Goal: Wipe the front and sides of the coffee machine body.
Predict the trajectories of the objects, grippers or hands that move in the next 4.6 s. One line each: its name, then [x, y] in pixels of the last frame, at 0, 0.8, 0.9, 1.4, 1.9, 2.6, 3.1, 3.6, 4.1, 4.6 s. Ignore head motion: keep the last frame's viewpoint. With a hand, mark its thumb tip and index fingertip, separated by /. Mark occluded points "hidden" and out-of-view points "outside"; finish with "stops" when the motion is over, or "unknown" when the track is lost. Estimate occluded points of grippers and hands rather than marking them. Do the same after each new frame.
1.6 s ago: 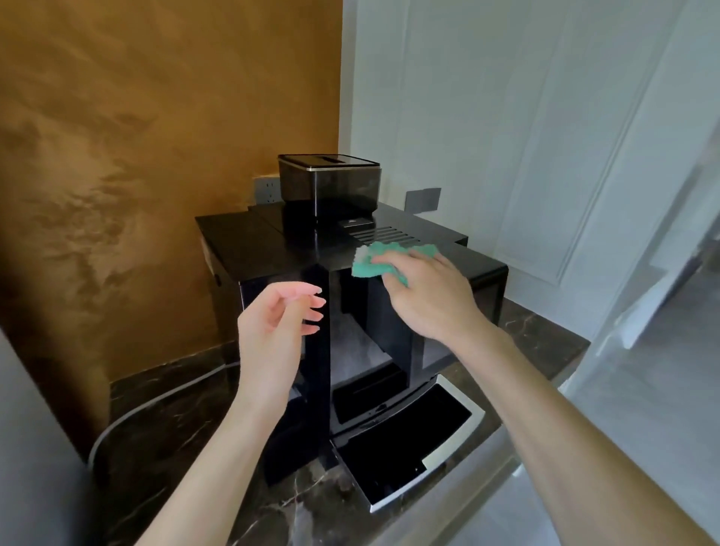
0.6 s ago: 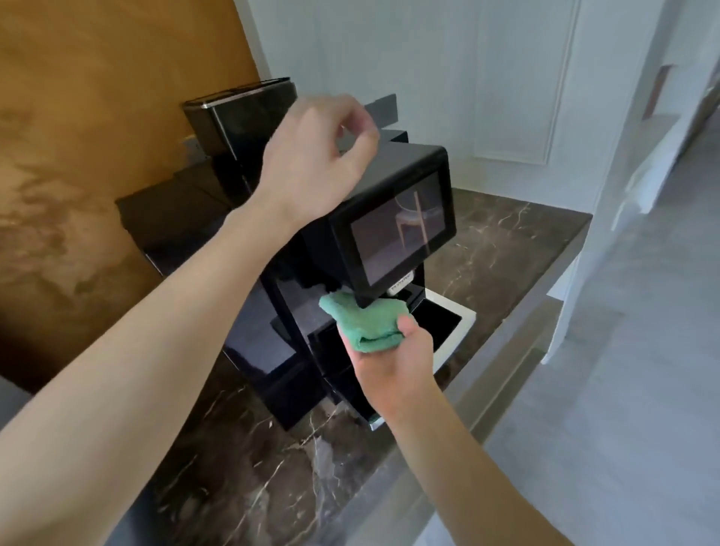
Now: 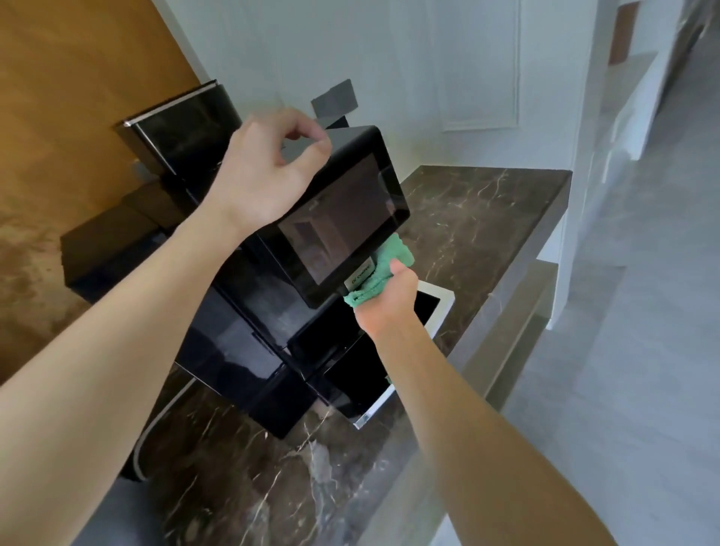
green cleaning cloth: [380, 270] [337, 307] [314, 359] [392, 248] [399, 239] [358, 292] [292, 315] [326, 317] [329, 316] [333, 311]
left hand: [322, 134]/[325, 135] [324, 139]/[327, 144] [322, 137]/[327, 145] [316, 133]/[320, 143] [310, 120]/[314, 146] [308, 108]/[320, 145] [298, 107]/[317, 139] [298, 108]/[311, 144] [315, 140]/[317, 161] [185, 203]/[192, 197]
right hand: [387, 265]/[367, 255] [329, 332]/[318, 302] [351, 347]/[335, 326] [405, 233]/[394, 223] [403, 228]/[393, 215] [356, 293]/[356, 278] [308, 305]/[296, 297] [330, 311]/[320, 292] [334, 314]/[325, 292] [308, 312]/[305, 304]

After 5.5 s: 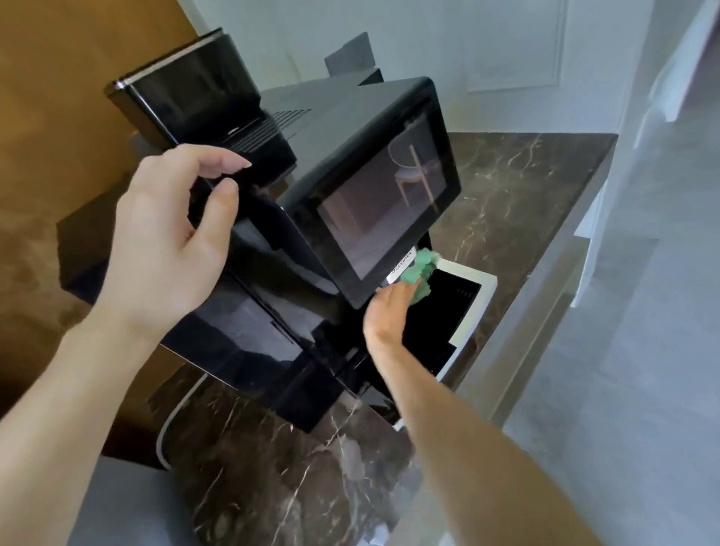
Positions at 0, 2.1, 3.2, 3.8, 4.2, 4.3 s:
green cleaning cloth: [420, 274] [396, 153] [394, 177] [390, 157] [423, 255] [417, 260]
left hand: [219, 178]/[235, 157] [394, 38]/[373, 73] [388, 53]/[371, 75] [388, 45]/[376, 64] [383, 47]/[378, 62] [382, 49]/[378, 65]
right hand: [388, 281]/[397, 268] [393, 207]/[390, 156] [419, 201]/[396, 185] [415, 188]/[389, 164] [453, 259]/[430, 260] [449, 256]/[424, 264]

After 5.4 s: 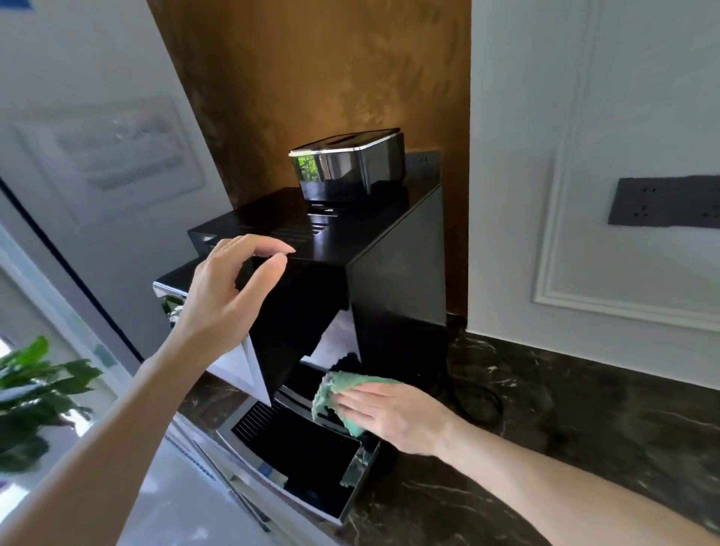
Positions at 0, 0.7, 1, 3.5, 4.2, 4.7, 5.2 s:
green cleaning cloth: [343, 396] [374, 241] [378, 239] hidden hidden [431, 325] [405, 361]
left hand: [275, 252]/[291, 252] [316, 247]/[333, 251] [330, 237]/[334, 242] unknown
right hand: [373, 417]/[341, 401] [362, 269]/[372, 228] [373, 262]/[384, 225] unknown

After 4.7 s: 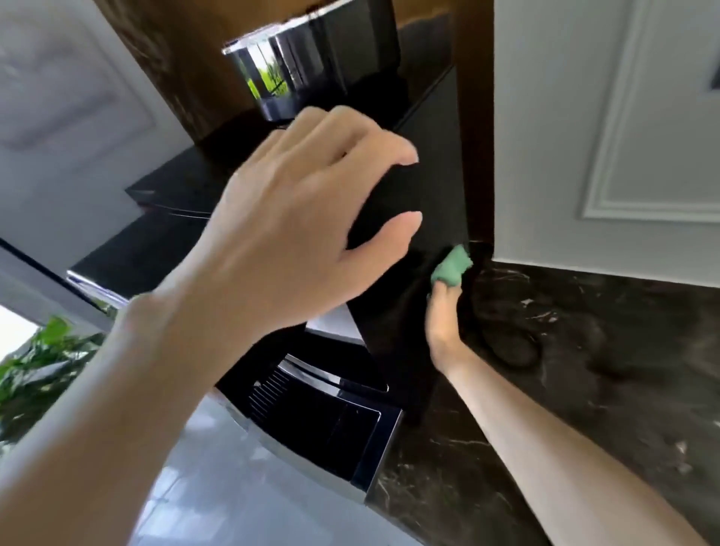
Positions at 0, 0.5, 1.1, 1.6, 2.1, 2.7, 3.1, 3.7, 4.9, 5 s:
green cleaning cloth: [452, 267] [423, 318] [477, 249] [421, 370] [483, 255] [436, 356] [448, 317] [449, 320] [338, 414] [339, 412]
left hand: [407, 197]/[398, 155] [451, 182]/[428, 159] [481, 198]/[461, 187] [499, 185]/[476, 189] [477, 197]/[464, 197] [481, 189]/[469, 195] [478, 193]/[466, 201] [480, 187]/[462, 191] [153, 405]/[151, 424] [187, 397]/[191, 404]
right hand: [435, 283]/[445, 272] [409, 336]/[432, 310] [456, 256]/[455, 249] [403, 381]/[407, 362] [465, 255]/[455, 256] [418, 371]/[427, 355] [436, 328]/[437, 315] [433, 329]/[436, 319] [330, 436]/[347, 411] [334, 435]/[351, 410]

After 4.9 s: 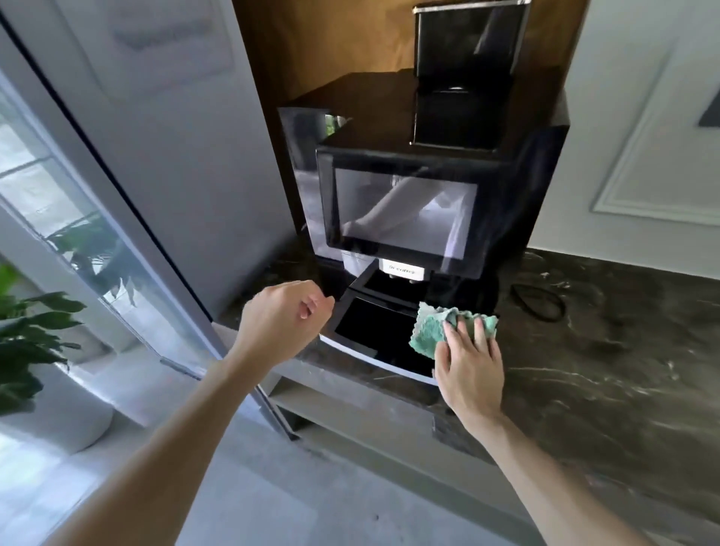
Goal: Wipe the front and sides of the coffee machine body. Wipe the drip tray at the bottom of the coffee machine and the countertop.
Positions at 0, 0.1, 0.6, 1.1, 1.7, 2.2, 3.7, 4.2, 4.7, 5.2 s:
green cleaning cloth: [448, 330] [446, 329] [444, 330] [368, 309] [317, 308] [354, 286] [344, 321] [441, 348] [471, 338] [486, 350]
left hand: [328, 293]/[323, 311] [324, 303]/[326, 311] [330, 317]/[340, 332] [333, 321]/[344, 329] [323, 334]/[338, 339] [303, 303]/[319, 304] [331, 313]/[341, 320] [338, 309]/[341, 319] [330, 310]/[336, 326] [331, 311]/[337, 328]
right hand: [447, 344]/[450, 330] [448, 345]/[452, 330] [444, 345]/[453, 329] [350, 321]/[376, 307] [326, 318]/[316, 308] [361, 298]/[363, 278] [312, 326]/[338, 308] [425, 358]/[445, 343] [459, 341]/[500, 333] [478, 326]/[477, 350]

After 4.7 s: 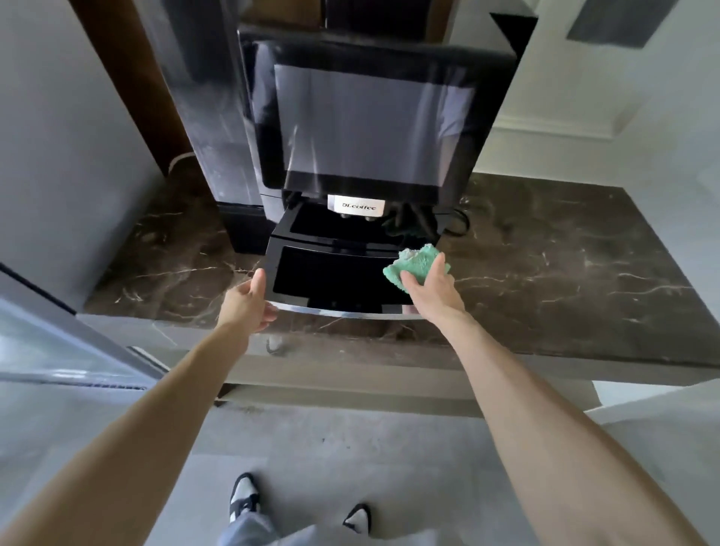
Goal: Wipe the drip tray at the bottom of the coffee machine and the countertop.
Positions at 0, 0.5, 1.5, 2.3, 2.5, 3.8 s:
green cleaning cloth: [414, 266] [428, 273] [348, 310] [430, 313] [408, 310] [200, 281]
left hand: [259, 267]/[268, 283] [259, 267]/[269, 285] [268, 275]/[268, 297] [269, 276]/[268, 290] [269, 277]/[268, 288] [182, 265]/[210, 290]
right hand: [406, 270]/[437, 255] [420, 252]/[416, 275] [353, 296]/[345, 305] [430, 288]/[424, 304] [408, 293]/[407, 308] [208, 251]/[199, 261]

